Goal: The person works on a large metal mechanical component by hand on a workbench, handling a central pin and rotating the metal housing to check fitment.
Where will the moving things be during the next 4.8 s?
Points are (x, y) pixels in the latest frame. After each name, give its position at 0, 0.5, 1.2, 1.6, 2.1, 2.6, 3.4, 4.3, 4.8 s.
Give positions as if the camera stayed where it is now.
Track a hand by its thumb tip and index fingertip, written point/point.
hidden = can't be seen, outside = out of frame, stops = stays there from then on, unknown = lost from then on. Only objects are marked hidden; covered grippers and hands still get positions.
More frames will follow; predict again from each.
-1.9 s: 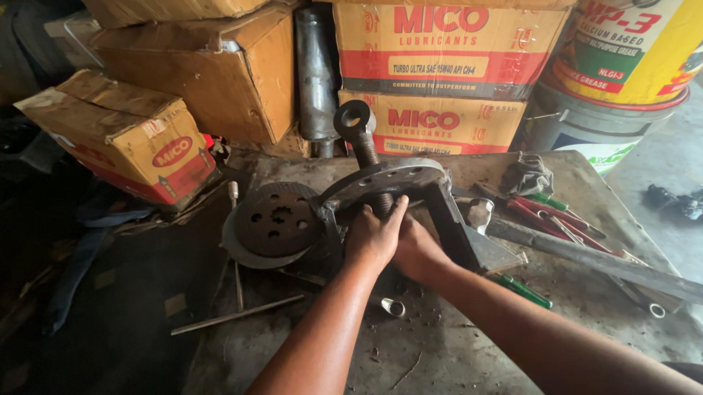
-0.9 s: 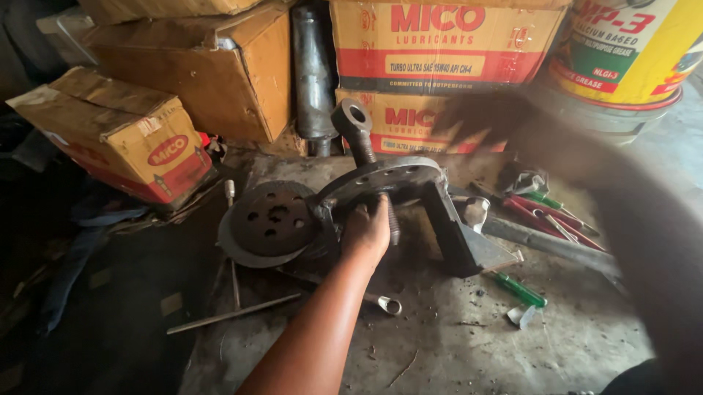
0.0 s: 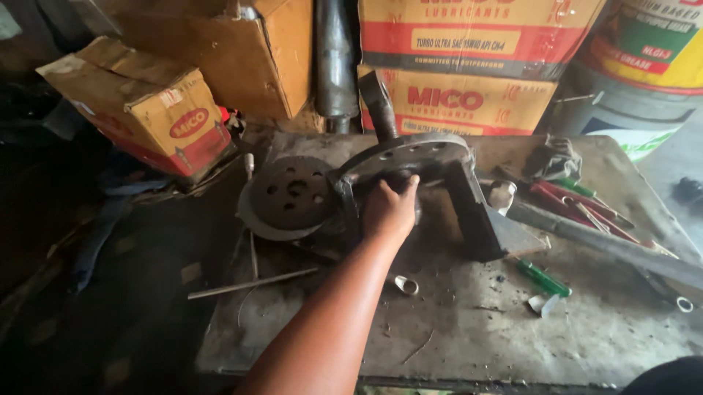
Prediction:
left hand: (417, 176)/(389, 184) (416, 176)/(391, 187) (416, 173)/(388, 180) (428, 181)/(399, 186) (421, 172)/(393, 178) (399, 175)/(397, 187) (419, 176)/(402, 185) stops
right hand: (411, 163)/(404, 151) (403, 184)/(399, 175) (389, 186)/(388, 182) (383, 186)/(382, 185) (393, 167)/(389, 172) (417, 176)/(422, 164) (411, 203)/(410, 193) stops

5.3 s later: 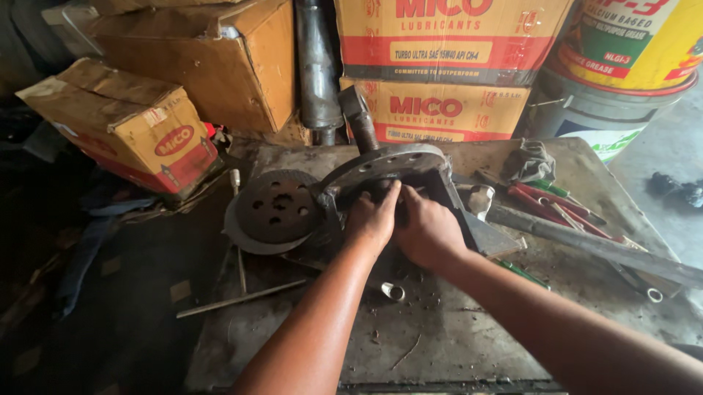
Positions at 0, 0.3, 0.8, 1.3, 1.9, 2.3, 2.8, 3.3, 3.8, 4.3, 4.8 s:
right hand: (393, 223)/(402, 191) (388, 221)/(392, 204) (387, 225)/(390, 204) (385, 218)/(402, 189) (390, 215)/(384, 203) (387, 213)/(399, 189) (386, 217)/(391, 204) (390, 222)/(406, 191) (390, 218)/(402, 194) (386, 216)/(398, 201) (385, 217)/(379, 208)

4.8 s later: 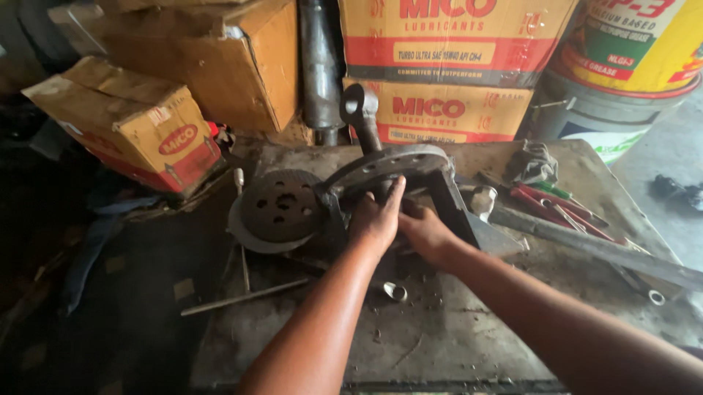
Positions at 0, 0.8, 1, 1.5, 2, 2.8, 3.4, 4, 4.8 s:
right hand: (388, 217)/(383, 209) (394, 213)/(393, 210) (389, 218)/(398, 208) (388, 214)/(386, 212) (392, 214)/(390, 207) (385, 217)/(391, 204) (391, 218)/(399, 204) (389, 208)/(389, 208) (394, 213)/(406, 198)

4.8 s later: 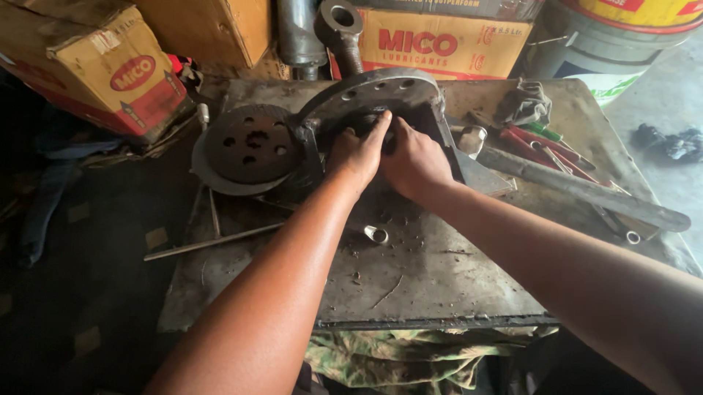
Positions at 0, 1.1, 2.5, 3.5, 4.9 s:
right hand: (374, 151)/(389, 135) (376, 158)/(387, 135) (375, 155)/(389, 127) (374, 149)/(389, 138) (374, 144)/(368, 148)

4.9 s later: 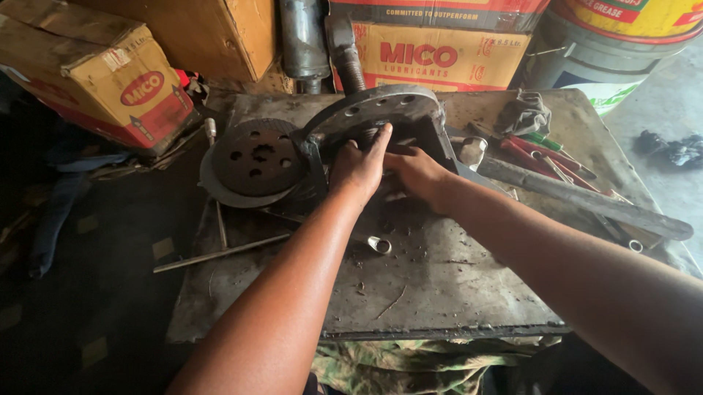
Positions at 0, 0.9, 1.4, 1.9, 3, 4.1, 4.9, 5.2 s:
left hand: (389, 127)/(360, 145) (388, 127)/(366, 148) (388, 128)/(359, 148) (389, 128)/(358, 149) (387, 130)/(355, 150) (387, 131)/(355, 150) (390, 131)/(357, 151) (393, 153)/(390, 130)
right hand: (379, 158)/(373, 162) (381, 164)/(394, 145) (377, 167)/(388, 153) (375, 165)/(380, 158) (374, 158)/(373, 161) (376, 157)/(369, 162) (379, 164)/(389, 154) (377, 164)/(367, 161)

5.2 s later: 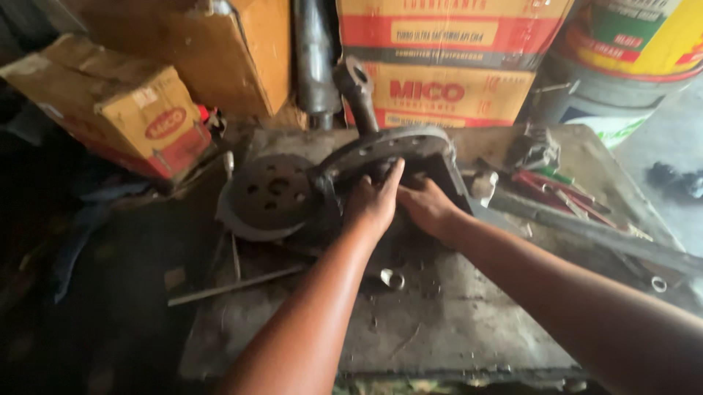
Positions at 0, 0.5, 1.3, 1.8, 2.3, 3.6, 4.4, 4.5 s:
left hand: (405, 175)/(401, 152) (403, 152)/(375, 170) (405, 155)/(375, 173) (402, 156)/(372, 171) (403, 154)/(375, 171) (398, 151)/(385, 169) (385, 160)/(382, 178) (386, 161)/(383, 175)
right hand: (389, 186)/(379, 183) (389, 196)/(402, 168) (392, 194)/(399, 172) (394, 192)/(406, 166) (392, 185)/(403, 171) (386, 187)/(397, 186) (384, 192)/(390, 188) (387, 190)/(398, 176)

